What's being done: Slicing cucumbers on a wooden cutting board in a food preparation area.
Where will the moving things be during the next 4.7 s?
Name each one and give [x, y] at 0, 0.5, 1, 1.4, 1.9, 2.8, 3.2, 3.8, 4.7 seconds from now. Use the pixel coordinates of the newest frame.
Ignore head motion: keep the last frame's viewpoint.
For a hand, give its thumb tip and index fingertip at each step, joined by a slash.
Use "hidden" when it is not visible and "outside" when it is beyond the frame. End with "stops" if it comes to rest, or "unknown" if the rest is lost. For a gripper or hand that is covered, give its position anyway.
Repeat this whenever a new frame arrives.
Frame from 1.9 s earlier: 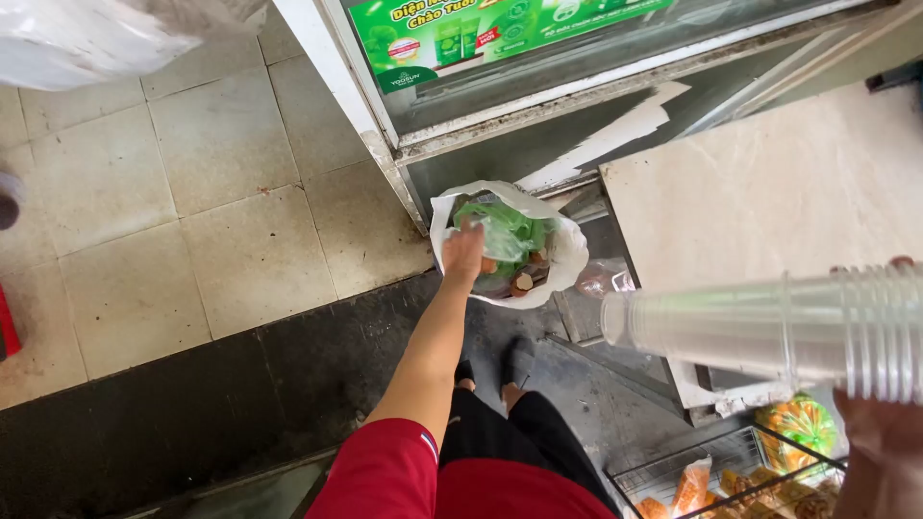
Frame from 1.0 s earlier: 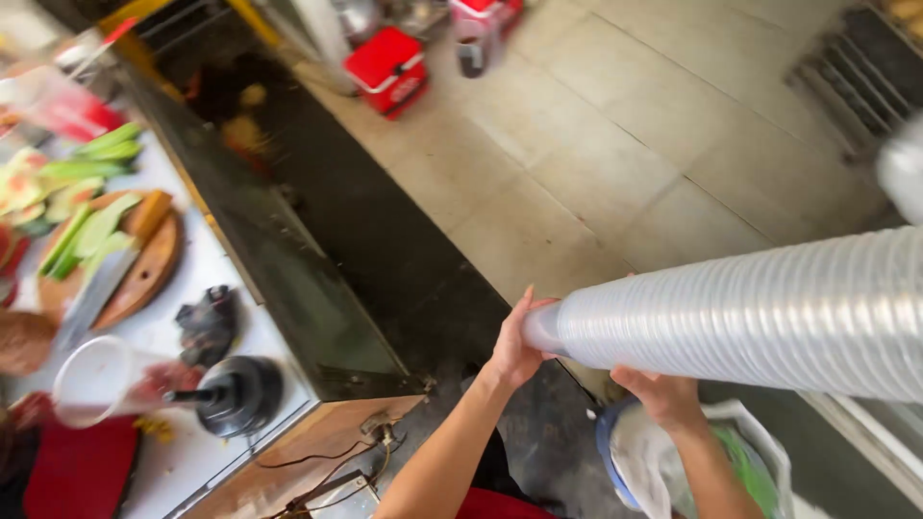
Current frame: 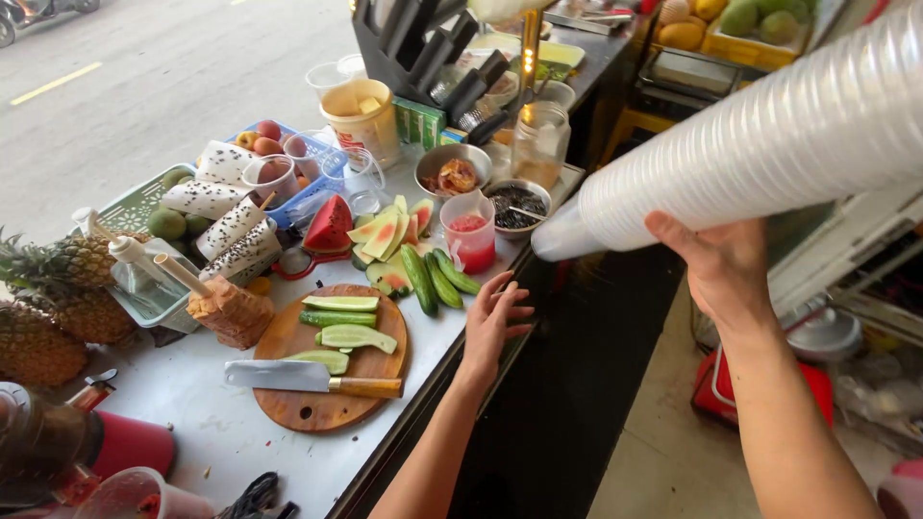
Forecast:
tall stack of clear plastic cups: [743, 156] outside outside outside outside outside hidden hidden hidden
metal bowl of black grass jelly: [515, 208] [515, 208] [515, 208] [515, 208] [515, 208] [515, 208] [515, 208] [515, 208] [815, 214]
wire skimmer with red handle: [528, 213] [528, 213] [528, 213] [528, 213] [528, 213] [528, 213] [528, 213] [528, 213] [827, 248]
left hand: [506, 287]/[510, 275] [437, 243]/[438, 236] [410, 265]/[407, 262] [450, 218]/[445, 215] [437, 229]/[431, 224] [461, 202]/[462, 200] [487, 189]/[487, 188] [540, 236]/[546, 241] [703, 245]/[704, 240]
right hand: [651, 222]/[692, 157] outside unknown

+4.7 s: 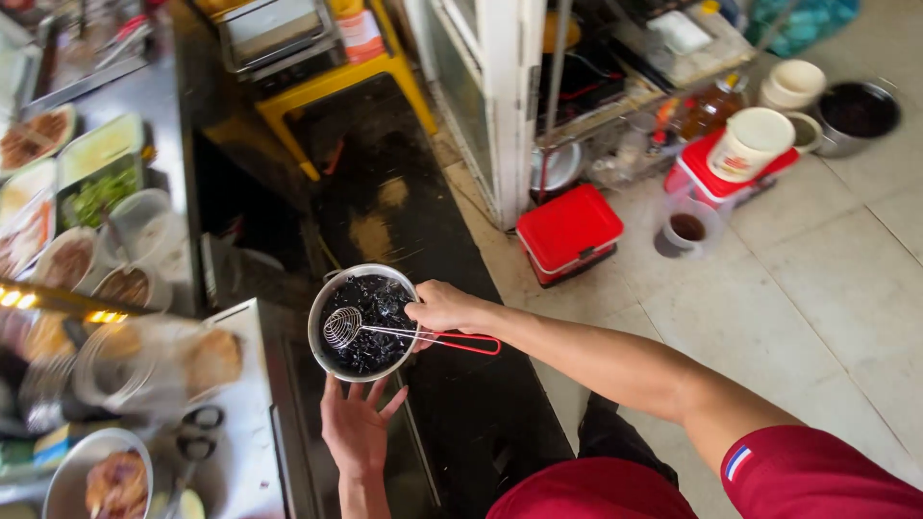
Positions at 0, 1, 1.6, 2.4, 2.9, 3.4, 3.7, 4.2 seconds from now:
metal bowl of black grass jelly: [365, 323] [737, 36] [695, 100] outside outside outside outside outside
wire skimmer with red handle: [411, 334] [729, 81] [704, 112] outside outside outside outside outside
clear plastic pitcher of tea: [684, 231] [684, 231] [663, 203] outside outside outside outside outside
left hand: [334, 384]/[337, 353] [629, 148]/[629, 145] [625, 155]/[619, 154] unknown
right hand: [407, 311]/[404, 324] [703, 220]/[697, 227] [673, 216]/[667, 225] outside outside outside outside outside

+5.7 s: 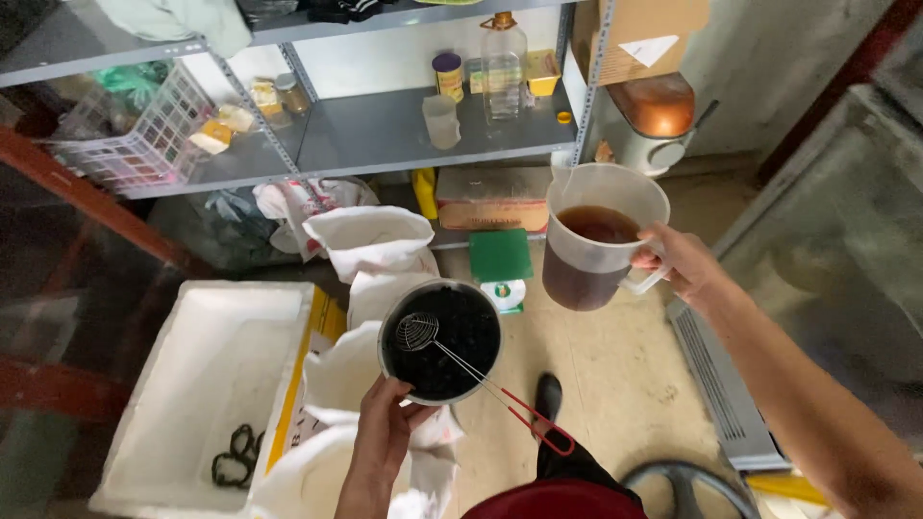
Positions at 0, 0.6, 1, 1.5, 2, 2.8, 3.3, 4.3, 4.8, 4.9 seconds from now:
metal bowl of black grass jelly: [440, 342] [495, 237] [517, 231] [501, 231] [522, 205] [509, 222] [503, 226] [644, 263] outside outside
wire skimmer with red handle: [483, 382] [527, 274] [537, 269] [517, 267] [530, 245] [517, 260] [504, 266] [622, 306] outside outside
clear plastic pitcher of tea: [600, 236] [620, 112] [642, 93] [450, 72] [450, 72] [450, 72] [450, 72] hidden hidden hidden
upper glass refrigerator door: [887, 216] [887, 216] [887, 216] [887, 216] [887, 216] [887, 216] outside outside outside outside
left hand: [399, 379]/[410, 372] [454, 259]/[465, 260] [477, 240]/[489, 243] [469, 244]/[479, 233] [481, 210]/[496, 207] [472, 222]/[488, 221] [468, 220]/[481, 217] [609, 235]/[604, 247] outside outside
right hand: [644, 232]/[635, 244] [637, 164]/[630, 171] [666, 155]/[657, 166] [673, 145]/[676, 154] outside [707, 136]/[719, 126] [811, 18]/outside unknown

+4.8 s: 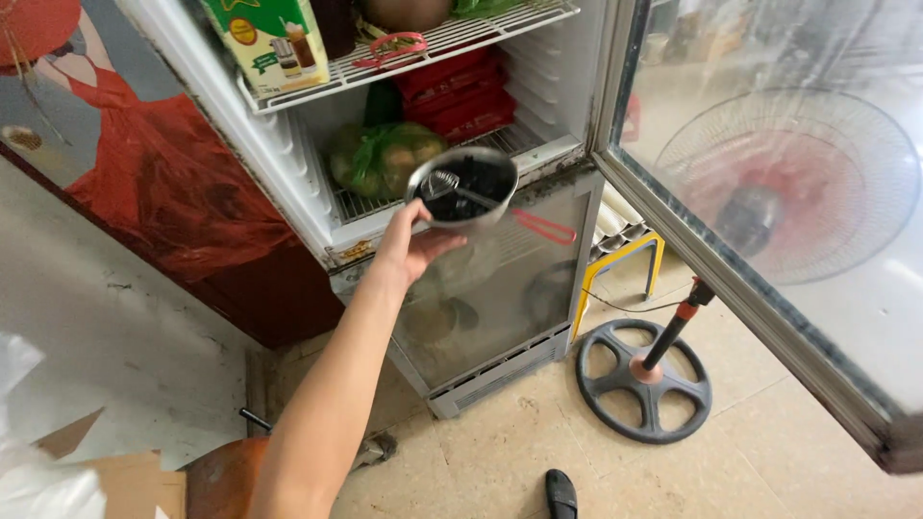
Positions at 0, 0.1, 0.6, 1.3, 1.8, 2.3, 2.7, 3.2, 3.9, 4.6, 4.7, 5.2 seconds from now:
metal bowl of black grass jelly: [461, 189] [474, 156] [488, 103] [579, 11] outside outside outside outside outside outside outside hidden
wire skimmer with red handle: [498, 206] [507, 171] [522, 110] outside outside outside outside outside outside outside outside hidden
copper-colored cooking pot: [407, 12] [407, 12] [407, 12] [407, 12] [407, 12] [407, 12] [407, 12] [407, 12] [441, 3] outside stops
left hand: [427, 213]/[435, 213] [438, 176]/[441, 183] [457, 120]/[463, 125] [510, 33]/[516, 56] outside outside outside outside outside [469, 198]/[458, 160] [421, 301]/[415, 265] [343, 427]/[353, 442]

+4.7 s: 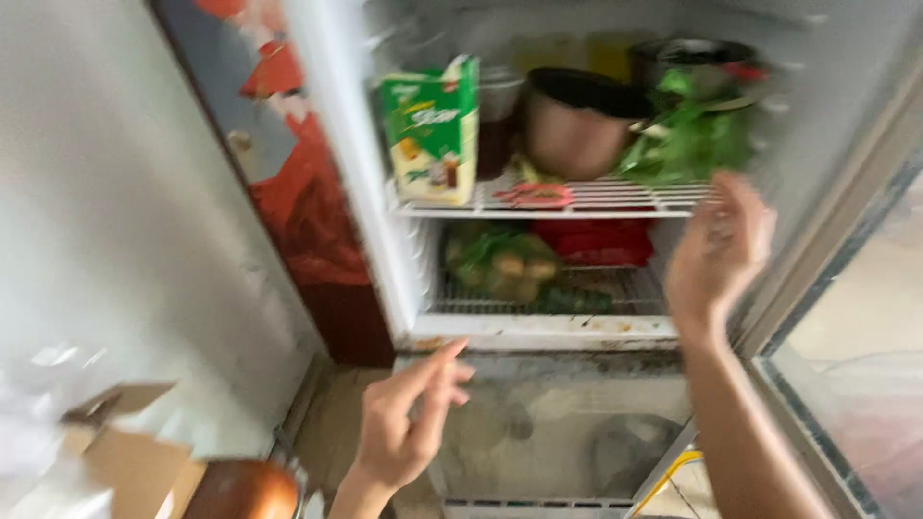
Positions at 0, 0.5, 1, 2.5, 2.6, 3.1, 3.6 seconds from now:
clear plastic pitcher of tea: hidden [265, 417] [379, 307] [688, 224] [707, 215] [694, 179] [667, 151]
dark green leaf-wrapped roll: [575, 300] hidden hidden [589, 208] [609, 206] [575, 207] [524, 190]
left hand: [467, 384]/[478, 344] [354, 452]/[358, 467] [277, 514]/[290, 503] [586, 222]/[574, 204] [614, 209]/[600, 193] [625, 220]/[624, 219] [547, 209]/[534, 203]
right hand: [710, 198]/[721, 172] [392, 356]/[391, 354] [403, 313]/[431, 320] [776, 230]/[756, 256] [794, 222]/[776, 251] [772, 171]/[761, 194] [729, 133]/[714, 153]

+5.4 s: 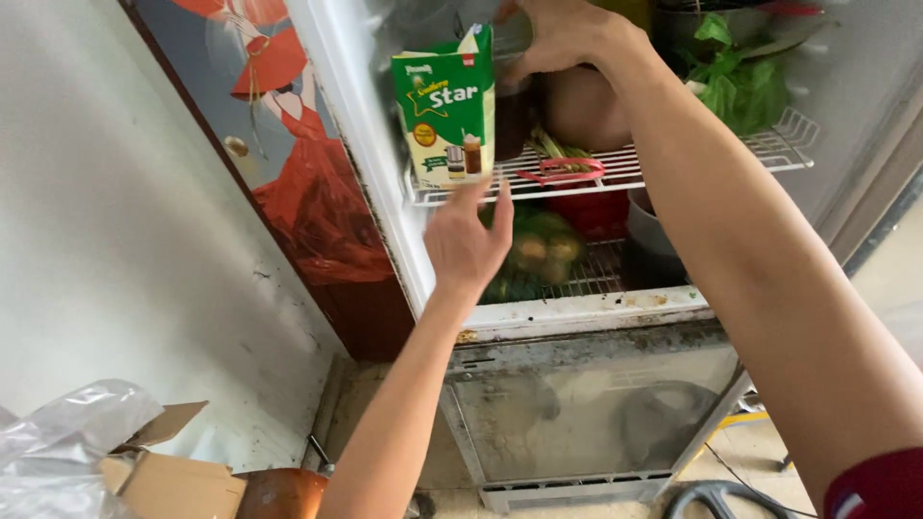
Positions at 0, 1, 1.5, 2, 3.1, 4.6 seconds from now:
green plastic bag of round fruit: [537, 245] [537, 245] [537, 245] [537, 245] [521, 200] [571, 246]
lidded plastic cup of tea: hidden hidden hidden [604, 150] [528, 300] [640, 197]
green Southern Star milk carton: [447, 112] [480, 97] [472, 98] [441, 87] [465, 105] [465, 105]
left hand: [509, 197]/[499, 200] [518, 82]/[486, 53] [519, 118]/[480, 39] [498, 135]/[445, 71] [557, 328]/[507, 286] [619, 193]/[607, 159]

